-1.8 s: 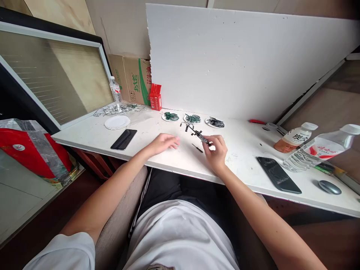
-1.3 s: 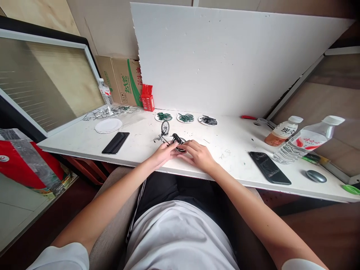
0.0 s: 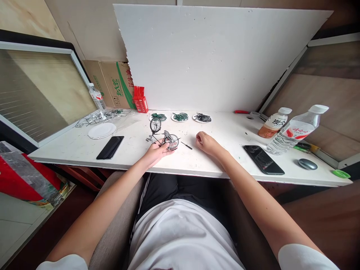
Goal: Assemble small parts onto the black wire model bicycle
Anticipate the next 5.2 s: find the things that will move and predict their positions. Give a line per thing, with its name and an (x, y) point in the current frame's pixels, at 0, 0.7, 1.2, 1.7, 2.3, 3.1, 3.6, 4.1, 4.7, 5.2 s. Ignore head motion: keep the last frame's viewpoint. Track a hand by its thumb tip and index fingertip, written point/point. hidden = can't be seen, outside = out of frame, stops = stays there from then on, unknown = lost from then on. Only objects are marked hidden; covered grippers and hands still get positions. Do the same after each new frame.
left hand: (170, 143)/(170, 141) (170, 144)/(170, 140) (172, 144)/(171, 142) (172, 145)/(173, 142) (171, 144)/(171, 138) (170, 142)/(167, 132) (169, 142)/(167, 133) (170, 143)/(169, 135) (170, 143)/(169, 138) (170, 142)/(170, 141)
right hand: (199, 140)/(197, 140) (180, 142)/(180, 147) (180, 145)/(179, 146) (183, 141)/(182, 148) (178, 149)/(178, 147) stops

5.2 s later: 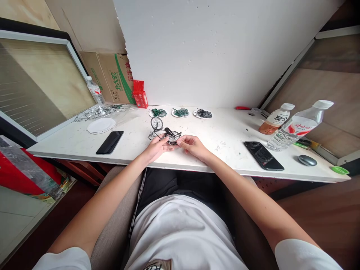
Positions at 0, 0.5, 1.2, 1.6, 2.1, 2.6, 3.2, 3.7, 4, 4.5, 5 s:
left hand: (170, 138)/(170, 137) (172, 140)/(171, 135) (176, 143)/(173, 134) (176, 144)/(174, 136) (175, 141)/(173, 138) (176, 143)/(174, 139) (176, 143)/(174, 139) (175, 143)/(174, 139) (175, 142)/(174, 140) (176, 144)/(174, 141) (177, 146)/(175, 141)
right hand: (178, 142)/(177, 144) (177, 143)/(179, 141) (177, 142)/(179, 145) (177, 143)/(180, 145) (176, 146)/(179, 147) (177, 143)/(181, 146) (176, 144)/(178, 146) (175, 145)/(178, 147) (175, 145)/(177, 146) (174, 148)/(179, 148) (205, 124)/(204, 125)

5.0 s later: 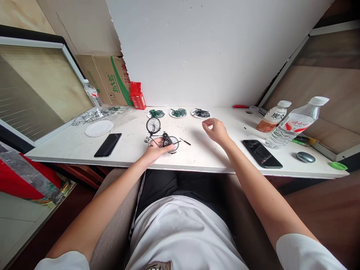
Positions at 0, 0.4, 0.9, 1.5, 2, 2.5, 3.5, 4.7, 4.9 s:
right hand: (202, 124)/(201, 125) (202, 127)/(202, 128) (200, 131)/(202, 125) (199, 134)/(207, 124) (200, 135)/(203, 130) unknown

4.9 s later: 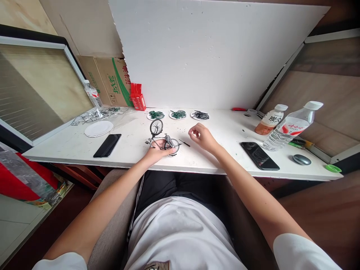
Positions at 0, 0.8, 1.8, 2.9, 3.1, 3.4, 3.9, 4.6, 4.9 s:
right hand: (191, 134)/(190, 135) (177, 147)/(175, 146) stops

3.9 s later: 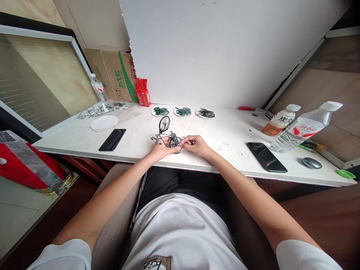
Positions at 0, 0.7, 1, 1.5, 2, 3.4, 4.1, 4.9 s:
small black screwdriver: hidden hidden hidden hidden hidden (191, 138) (196, 127) (186, 135)
left hand: (181, 149)/(177, 143) (182, 148)/(177, 144) (182, 148)/(178, 143) (181, 147)/(177, 143) (180, 147)/(177, 144) (174, 138)/(172, 138) (180, 144)/(179, 144) (181, 145)/(179, 143)
right hand: (180, 145)/(180, 145) (180, 145)/(179, 145) (181, 145)/(179, 145) (180, 145)/(179, 145) (181, 145)/(179, 145) (195, 139)/(196, 142) (194, 127)/(193, 128) (187, 134)/(186, 136)

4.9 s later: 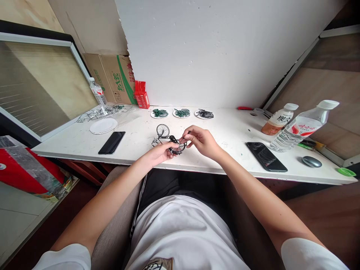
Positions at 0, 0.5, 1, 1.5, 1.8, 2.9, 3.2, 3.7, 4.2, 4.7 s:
black wire model bicycle: (169, 140) (170, 140) (167, 139) (168, 140) (168, 139) (163, 136) stops
small black screwdriver: (183, 137) (183, 140) (182, 136) (193, 137) (195, 143) stops
left hand: (180, 146)/(179, 145) (181, 149)/(181, 147) (179, 144)/(177, 143) (179, 145)/(177, 144) (179, 144)/(176, 144) (173, 140)/(171, 140) (173, 140)/(171, 140) (174, 141)/(172, 141) (176, 143)/(174, 141) (177, 145)/(174, 140)
right hand: (185, 135)/(185, 137) (185, 137)/(184, 140) (186, 133)/(183, 134) (193, 137)/(192, 135) (191, 140)/(194, 135) (183, 185)/(179, 185) (179, 186)/(179, 186) (182, 182)/(180, 185) (181, 182)/(178, 181) (176, 189)/(175, 189)

